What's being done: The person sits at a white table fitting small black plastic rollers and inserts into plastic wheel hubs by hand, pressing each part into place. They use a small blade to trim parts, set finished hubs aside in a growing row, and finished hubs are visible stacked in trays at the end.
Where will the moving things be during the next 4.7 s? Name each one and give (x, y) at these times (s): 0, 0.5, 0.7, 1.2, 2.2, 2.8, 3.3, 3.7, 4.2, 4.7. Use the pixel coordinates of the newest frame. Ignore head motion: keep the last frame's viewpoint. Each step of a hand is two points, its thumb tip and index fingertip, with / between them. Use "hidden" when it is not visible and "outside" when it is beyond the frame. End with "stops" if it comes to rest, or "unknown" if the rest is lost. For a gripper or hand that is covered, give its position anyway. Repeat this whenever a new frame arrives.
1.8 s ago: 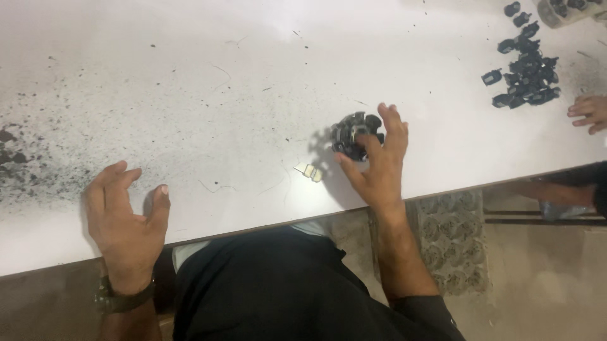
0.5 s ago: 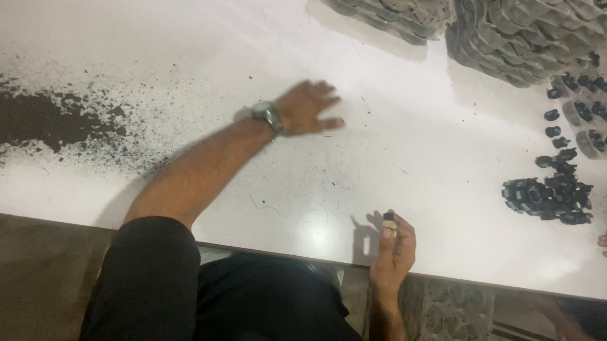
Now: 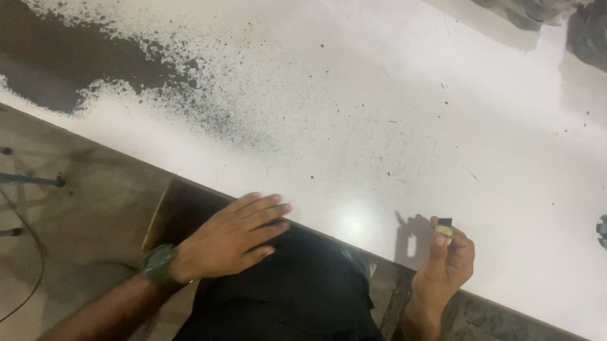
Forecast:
small blade with taped grip: (443, 228) (388, 207) (391, 213) (383, 207) (377, 213) (360, 215) (361, 208) (338, 233) (338, 238) (336, 238)
black toothed hub with metal center: hidden hidden hidden hidden (227, 113) (320, 225) stops
left hand: (271, 251)/(283, 231) (281, 169)/(274, 133) (256, 207)/(252, 161) (182, 181)/(198, 168) (238, 142)/(206, 63) (326, 256)/(351, 190) (324, 232)/(323, 211) (319, 229)/(320, 215) (316, 225)/(318, 216) (317, 224)/(318, 216)
right hand: (441, 235)/(444, 230) (390, 218)/(393, 210) (391, 221)/(394, 216) (384, 220)/(395, 210) (378, 224)/(384, 219) (359, 227)/(371, 218) (367, 220)/(372, 217) (337, 235)/(347, 229) (333, 235)/(340, 231) (331, 235)/(335, 230)

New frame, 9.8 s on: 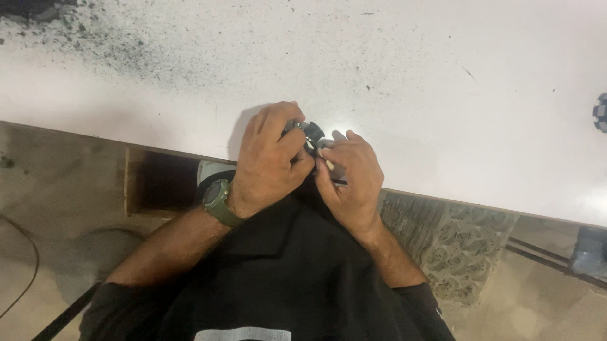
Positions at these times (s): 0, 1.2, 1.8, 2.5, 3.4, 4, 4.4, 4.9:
small blade with taped grip: (326, 161) (329, 151) (317, 162) (311, 159) (428, 137) (347, 146) (327, 138) (324, 153)
black toothed hub with metal center: (302, 144) (296, 148) (300, 150) (298, 149) (410, 131) (425, 132) stops
black toothed hub with metal center: (36, 5) (36, 5) (36, 5) (36, 5) (130, 38) (302, 139) stops
left hand: (300, 149)/(303, 138) (284, 137)/(286, 129) (287, 140)/(289, 128) (281, 150)/(280, 142) (171, 55)/outside (311, 160)/(293, 127) (261, 136)/(252, 120) (294, 137)/(298, 116)
right hand: (319, 158)/(326, 151) (322, 148)/(331, 142) (310, 159)/(315, 153) (304, 155)/(309, 151) (419, 136)/(430, 132) (348, 152)/(358, 145) (319, 138)/(326, 131) (318, 151)/(325, 143)

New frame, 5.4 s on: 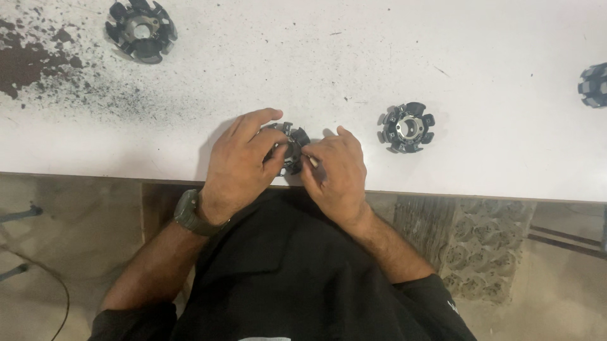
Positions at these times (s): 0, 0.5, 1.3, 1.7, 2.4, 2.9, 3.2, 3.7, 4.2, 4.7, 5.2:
small blade with taped grip: (311, 160) (312, 160) (309, 158) (312, 155) (312, 154) (310, 167) (308, 165) (303, 170) (356, 148) (421, 131) (329, 158)
black toothed hub with metal center: (407, 128) (407, 128) (407, 128) (407, 128) (407, 128) (407, 128) (407, 128) (407, 128) (407, 128) (453, 111) (456, 114)
black toothed hub with metal center: (285, 149) (286, 150) (282, 151) (284, 150) (283, 156) (293, 162) (291, 162) (289, 161) (339, 148) (405, 126) (409, 127)
black toothed hub with metal center: (140, 31) (140, 31) (140, 31) (140, 31) (140, 31) (140, 31) (140, 31) (140, 31) (140, 31) (247, 112) (301, 154)
left hand: (283, 149)/(282, 139) (288, 149)/(283, 145) (277, 137)/(267, 132) (286, 150)/(277, 135) (273, 147)/(275, 139) (280, 153)/(282, 142) (277, 156)/(278, 148) (275, 159)/(274, 153) (192, 56)/(118, 1) (270, 140)/(236, 61) (304, 164)/(295, 147)
right hand: (305, 159)/(306, 149) (307, 158)/(309, 151) (307, 156)/(307, 150) (307, 152)/(310, 146) (306, 156)/(309, 148) (302, 165)/(307, 158) (302, 166)/(304, 158) (295, 166)/(297, 160) (347, 147)/(353, 143) (412, 131)/(421, 127) (324, 156)/(330, 148)

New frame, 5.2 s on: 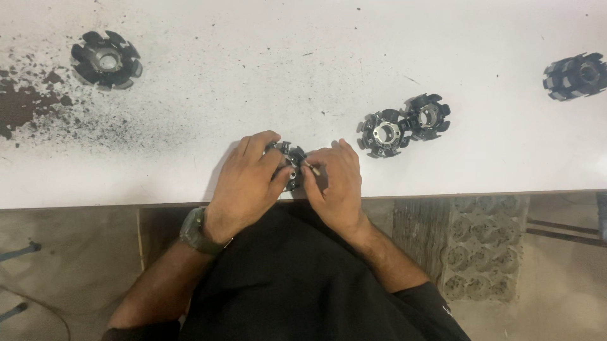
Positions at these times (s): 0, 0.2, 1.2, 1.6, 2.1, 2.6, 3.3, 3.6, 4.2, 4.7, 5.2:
small blade with taped grip: (312, 168) (312, 165) (307, 174) (307, 172) (306, 175) (309, 169) (307, 173) (302, 177) (298, 175) (363, 155) (386, 142)
black toothed hub with metal center: (283, 166) (279, 168) (283, 165) (284, 166) (284, 167) (283, 169) (286, 174) (286, 174) (284, 175) (346, 156) (369, 140)
black toothed hub with metal center: (106, 61) (106, 61) (106, 61) (106, 61) (106, 61) (106, 61) (106, 61) (106, 61) (106, 61) (107, 57) (237, 142)
left hand: (288, 176)/(278, 161) (252, 181)/(244, 178) (284, 169)/(282, 163) (287, 164)/(283, 159) (281, 165)/(281, 158) (279, 162)/(276, 147) (278, 163)/(277, 153) (274, 166)/(272, 156) (271, 172)/(267, 165) (149, 77)/(84, 23) (255, 176)/(239, 105)
right hand: (308, 167)/(311, 159) (305, 166)/(310, 158) (303, 172)/(305, 165) (303, 171)/(306, 164) (301, 173)/(302, 167) (304, 167)/(308, 161) (300, 172)/(303, 165) (296, 176)/(299, 168) (294, 176)/(294, 168) (355, 152)/(360, 148) (378, 142)/(386, 137)

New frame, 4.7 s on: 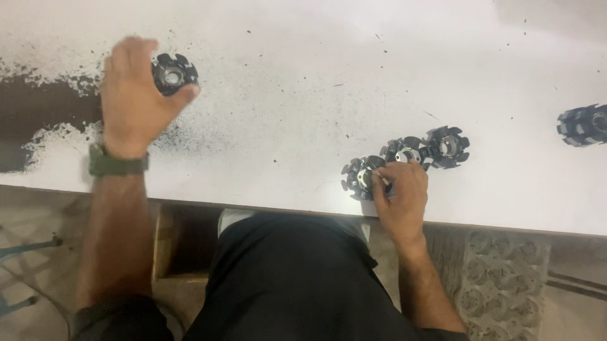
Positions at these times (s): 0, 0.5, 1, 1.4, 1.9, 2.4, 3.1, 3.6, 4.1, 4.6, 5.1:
small blade with taped grip: (382, 178) (405, 168) (348, 190) (336, 188) (335, 198) (334, 195) (336, 193) (343, 190) (336, 186) (335, 187) (332, 198)
black toothed hub with metal center: (366, 178) (389, 165) stops
black toothed hub with metal center: (173, 76) (268, 156) (314, 185) (309, 186) (314, 187) (312, 186) (314, 183) (311, 184) (311, 185) (311, 186) (314, 190)
left hand: (205, 94)/(164, 48) (280, 187)/(275, 124) (319, 200)/(307, 165) (279, 200)/(273, 195) (315, 190)/(316, 176) (313, 191)/(312, 183) (315, 185)/(311, 179) (305, 179)/(298, 166) (310, 182)/(307, 170) stops
right hand: (374, 175)/(380, 171) (396, 168)/(404, 164) (342, 189)/(350, 182) (332, 189)/(337, 181) (330, 197)/(335, 190) (329, 194)/(332, 186) (330, 191)/(333, 184) (336, 187)/(340, 181) (332, 184)/(336, 179) (331, 187)/(334, 181) (326, 196)/(330, 191)

